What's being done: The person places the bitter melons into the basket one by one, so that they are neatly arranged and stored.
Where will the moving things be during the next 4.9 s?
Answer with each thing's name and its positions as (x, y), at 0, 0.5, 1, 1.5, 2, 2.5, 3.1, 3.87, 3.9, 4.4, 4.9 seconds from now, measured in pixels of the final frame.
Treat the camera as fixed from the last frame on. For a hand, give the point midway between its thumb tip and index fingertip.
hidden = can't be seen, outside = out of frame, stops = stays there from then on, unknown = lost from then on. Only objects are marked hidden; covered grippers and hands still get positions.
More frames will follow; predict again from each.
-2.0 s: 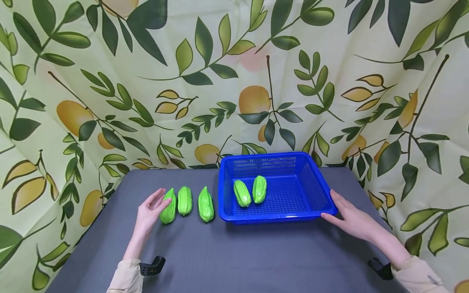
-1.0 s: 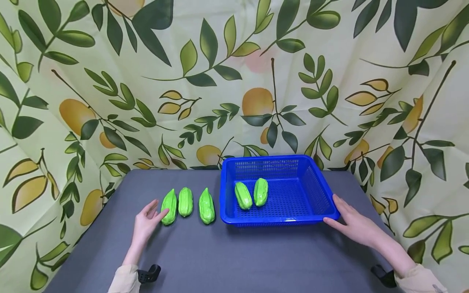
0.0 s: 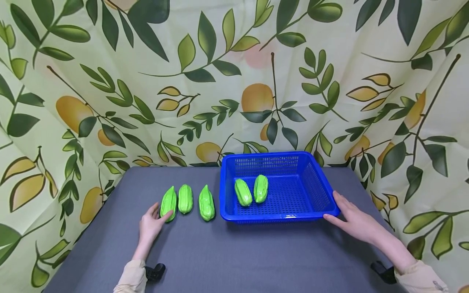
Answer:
green bitter melon: (169, 204) (168, 203) (165, 202) (160, 189) (163, 177) (179, 177) (196, 172) (211, 165) (212, 165) (222, 158) (237, 151)
left hand: (164, 209) (166, 211) (163, 209) (160, 196) (162, 185) (179, 184) (196, 178) (212, 171) (212, 171) (223, 164) (239, 156)

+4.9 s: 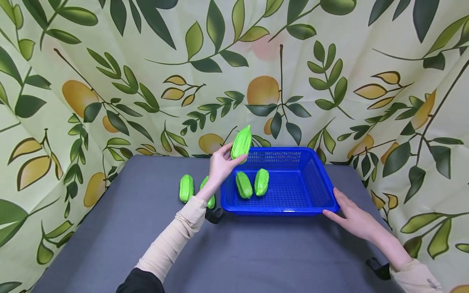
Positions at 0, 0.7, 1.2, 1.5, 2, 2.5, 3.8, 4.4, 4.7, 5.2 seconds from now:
green bitter melon: (241, 144) (251, 134) (263, 136) (275, 140) (280, 135) (280, 150) (281, 171) (278, 176) (277, 175) (273, 177)
left hand: (243, 149) (253, 137) (265, 140) (278, 143) (283, 141) (283, 154) (284, 176) (281, 181) (277, 183) (277, 178)

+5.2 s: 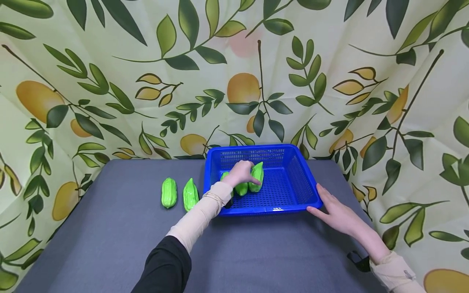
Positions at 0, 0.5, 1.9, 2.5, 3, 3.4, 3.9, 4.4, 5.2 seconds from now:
left hand: (261, 177) (265, 163) (261, 162) (235, 161) (221, 162) (212, 163) (188, 168) (175, 177) (160, 190)

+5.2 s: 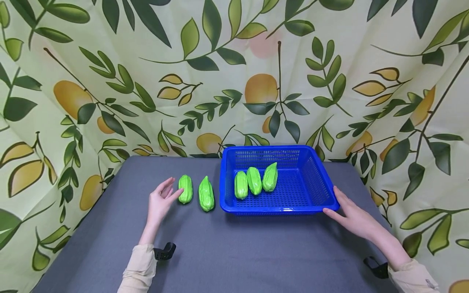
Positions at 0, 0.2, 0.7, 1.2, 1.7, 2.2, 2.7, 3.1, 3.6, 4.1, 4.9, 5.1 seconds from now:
green bitter melon: (185, 189) (185, 189) (185, 189) (185, 188) (185, 188) (184, 184) (184, 173) (185, 163) (197, 161) (215, 153) (239, 145) (242, 139)
left hand: (177, 185) (176, 187) (180, 192) (184, 194) (185, 194) (182, 190) (183, 180) (184, 169) (195, 167) (213, 159) (242, 151) (245, 144)

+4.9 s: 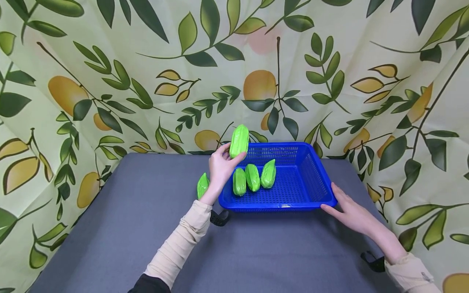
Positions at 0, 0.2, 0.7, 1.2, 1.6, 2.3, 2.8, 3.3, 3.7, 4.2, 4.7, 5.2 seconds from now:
green bitter melon: (239, 142) (242, 136) (250, 133) (266, 131) (271, 132) (279, 140) (286, 143) (288, 150) (289, 153) (287, 167) (286, 168) (286, 172)
left hand: (241, 148) (244, 142) (253, 138) (267, 136) (274, 137) (282, 143) (289, 148) (291, 155) (292, 159) (289, 175) (286, 177) (286, 180)

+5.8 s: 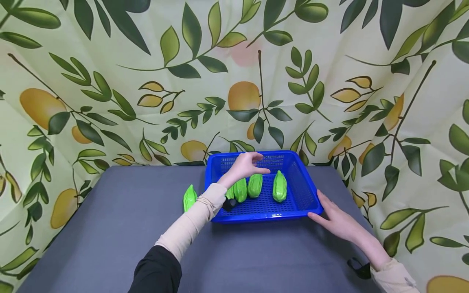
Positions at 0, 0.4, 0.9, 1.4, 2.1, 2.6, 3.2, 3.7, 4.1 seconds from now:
left hand: (269, 165) (242, 158) (224, 161) (203, 165) (188, 183) (186, 196) (185, 203) (189, 202) (192, 203)

